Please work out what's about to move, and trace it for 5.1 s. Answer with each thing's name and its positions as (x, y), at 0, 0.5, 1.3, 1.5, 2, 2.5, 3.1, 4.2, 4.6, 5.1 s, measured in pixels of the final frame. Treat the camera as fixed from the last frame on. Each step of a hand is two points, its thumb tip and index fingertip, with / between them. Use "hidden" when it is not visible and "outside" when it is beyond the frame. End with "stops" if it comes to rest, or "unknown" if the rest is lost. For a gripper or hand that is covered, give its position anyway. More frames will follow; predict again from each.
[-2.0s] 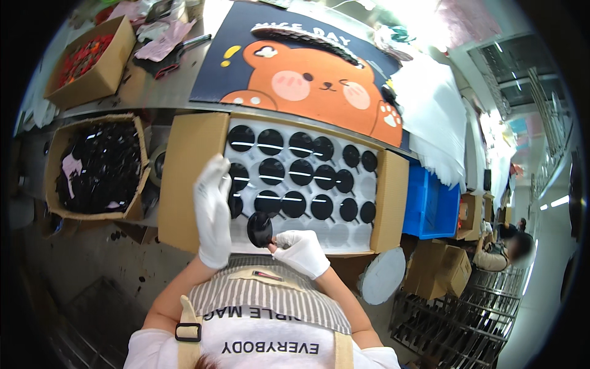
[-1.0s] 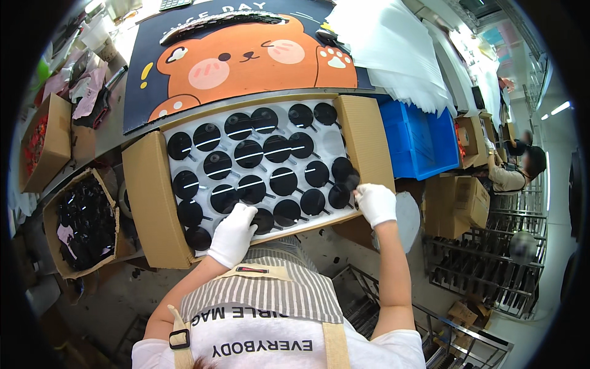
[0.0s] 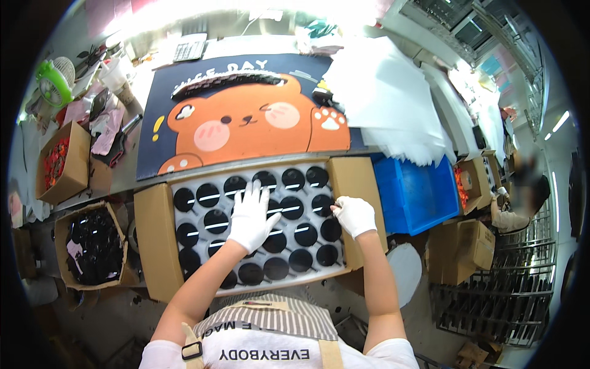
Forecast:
white foam sheet: hidden (385, 97) (272, 208) (262, 224) stops
stack of black lenses: (228, 80) (228, 80) (228, 80) (228, 80) (228, 80) (229, 82) (197, 98) (202, 164) (204, 226) (199, 238)
left hand: (276, 216)/(264, 189) (228, 249)/(215, 227) (203, 238)/(186, 213) (195, 252)/(177, 227) (243, 258)/(229, 226) (201, 138)/(175, 108) (215, 110)/(209, 94) (196, 173)/(164, 155) (206, 222)/(194, 204) (207, 233)/(199, 222)
right hand: (333, 207)/(340, 205) (360, 129)/(361, 129) (302, 234)/(309, 217) (299, 249)/(308, 231) (261, 222)/(263, 194) (284, 91)/(286, 72) (193, 99)/(198, 91) (219, 143)/(221, 153) (220, 229)/(221, 226) (212, 211)/(218, 206)

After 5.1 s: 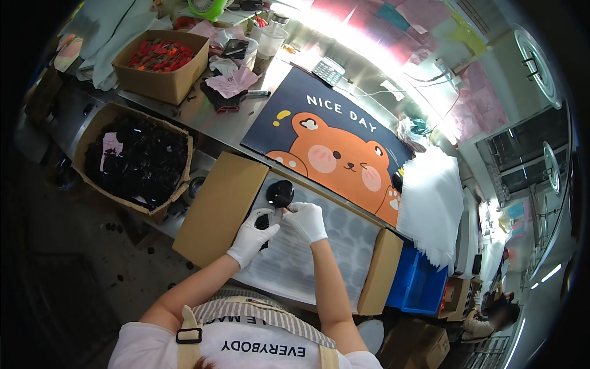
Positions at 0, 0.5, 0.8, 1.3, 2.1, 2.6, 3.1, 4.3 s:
stack of black lenses: (263, 228) (273, 230) (295, 239) (270, 213) (266, 224) (276, 242) (255, 262) (292, 247)
left hand: (275, 228)/(271, 215) (285, 224)/(283, 211) (305, 240)/(303, 215) (281, 205)/(278, 194) (272, 206)/(270, 199) (285, 237)/(284, 227) (255, 243)/(260, 240) (301, 248)/(301, 234)
right hand: (285, 213)/(289, 212) (366, 243)/(369, 245) (326, 254)/(325, 251) (333, 229)/(339, 231) (318, 227)/(321, 229) (282, 259)/(281, 258) (276, 232)/(281, 233) (293, 265)/(292, 261)

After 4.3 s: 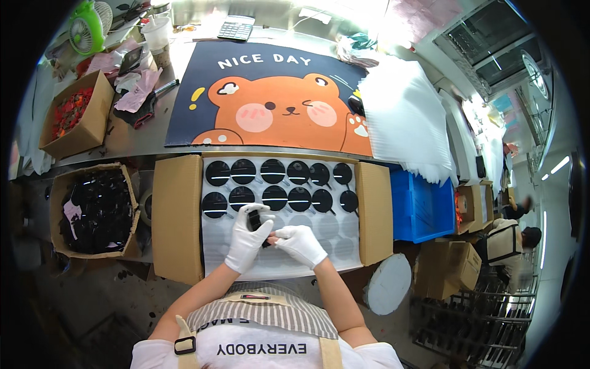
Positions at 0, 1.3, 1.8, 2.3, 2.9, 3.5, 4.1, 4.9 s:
stack of black lenses: (257, 226) (223, 246) (222, 246) (232, 261) hidden hidden hidden hidden
left hand: (269, 221)/(263, 207) (229, 250)/(230, 232) (231, 245)/(224, 228) (218, 237)/(216, 229) (228, 251)/(230, 241) (252, 271)/(253, 249) (301, 267)/(309, 249) (297, 264)/(300, 250)
right hand: (269, 242)/(269, 238) (350, 241)/(354, 241) (274, 250)/(273, 244) (243, 273)/(245, 269) (317, 266)/(318, 267) (324, 263)/(328, 260) (331, 262)/(334, 258) (368, 146)/(370, 143)

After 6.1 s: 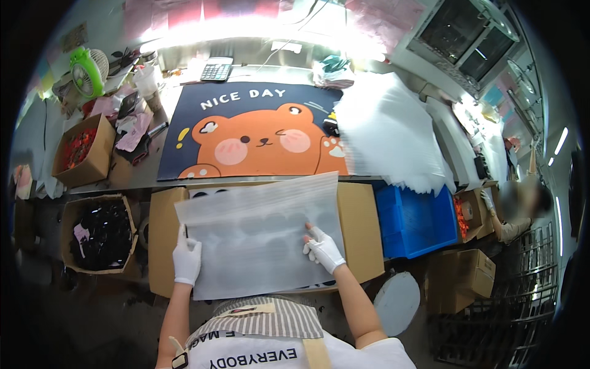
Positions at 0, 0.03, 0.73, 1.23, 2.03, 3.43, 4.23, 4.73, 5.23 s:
metal lens rack: hidden hidden hidden hidden hidden outside (181, 117) (148, 128) (235, 102)
left hand: (199, 243)/(183, 221) (199, 245)/(183, 222) (255, 260)/(249, 231) (249, 260)/(245, 231) (264, 273)/(275, 258) outside/(300, 365) (183, 191)/(191, 203) (161, 185)/(172, 195) (184, 123)/(179, 112)
right hand: (306, 238)/(305, 226) (305, 240)/(305, 228) (271, 235)/(275, 209) (291, 250)/(298, 227) (307, 366)/(323, 363) outside (189, 187)/(186, 187) (156, 161)/(153, 159) (238, 110)/(245, 105)

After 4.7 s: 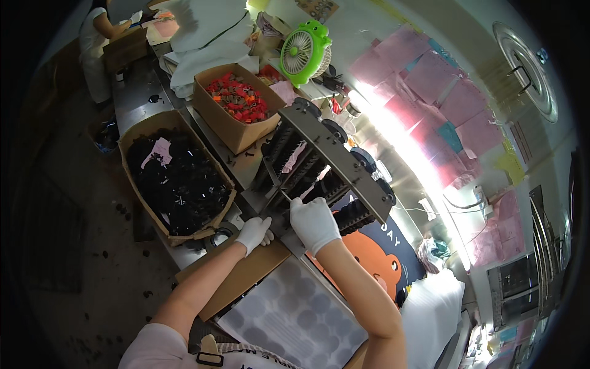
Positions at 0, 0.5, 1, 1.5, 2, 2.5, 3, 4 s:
metal lens rack: (318, 175) (386, 235) (363, 239) (349, 226) (349, 233) (352, 235) (356, 243) (375, 246)
stack of black lenses: hidden (379, 246) (370, 258) stops
stack of black lenses: hidden (391, 228) (379, 243) stops
stack of black lenses: hidden (399, 216) (385, 231) stops
thin metal rod: hidden hidden hidden (387, 275) (392, 288) (393, 294) (404, 264) hidden
left hand: (273, 217)/(271, 232) (345, 209)/(348, 194) (330, 204)/(338, 193) (315, 186)/(322, 178) (314, 189)/(321, 180) (315, 192)/(323, 183) (320, 198)/(330, 189) (368, 235)/(359, 223)
right hand: (306, 216)/(307, 212) (381, 241)/(385, 240) (387, 290)/(381, 294) (401, 293)/(394, 296) (417, 289)/(412, 290) (426, 287)/(422, 284) (422, 274)/(418, 271) outside

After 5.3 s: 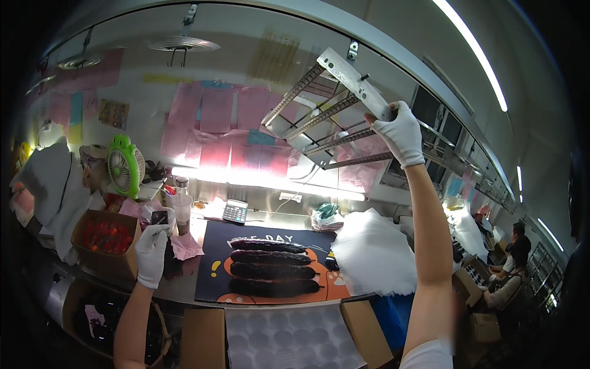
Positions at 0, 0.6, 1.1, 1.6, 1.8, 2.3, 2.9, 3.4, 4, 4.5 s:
metal lens rack: (332, 115) (330, 96) hidden hidden hidden hidden hidden hidden hidden hidden
stack of black lenses: (274, 287) (274, 287) (272, 290) (249, 292) (254, 291) (269, 312) (244, 360) (240, 359) (273, 357) (244, 347)
left hand: (161, 232)/(163, 227) (161, 255)/(164, 249) (255, 304)/(248, 281) (246, 301)/(241, 285) (249, 300)/(236, 283) (276, 309)/(258, 298) (247, 350)/(242, 342) (246, 351)/(240, 342) (274, 347)/(268, 335) (245, 333)/(237, 326)
right hand: (362, 121)/(387, 113) (351, 106)/(374, 84) (322, 287)/(320, 281) (244, 284)/(249, 277) (248, 274)/(252, 273) (282, 302)/(278, 307) (266, 352)/(269, 351) (311, 325)/(316, 323) (286, 359)/(287, 361) (318, 325)/(324, 324)

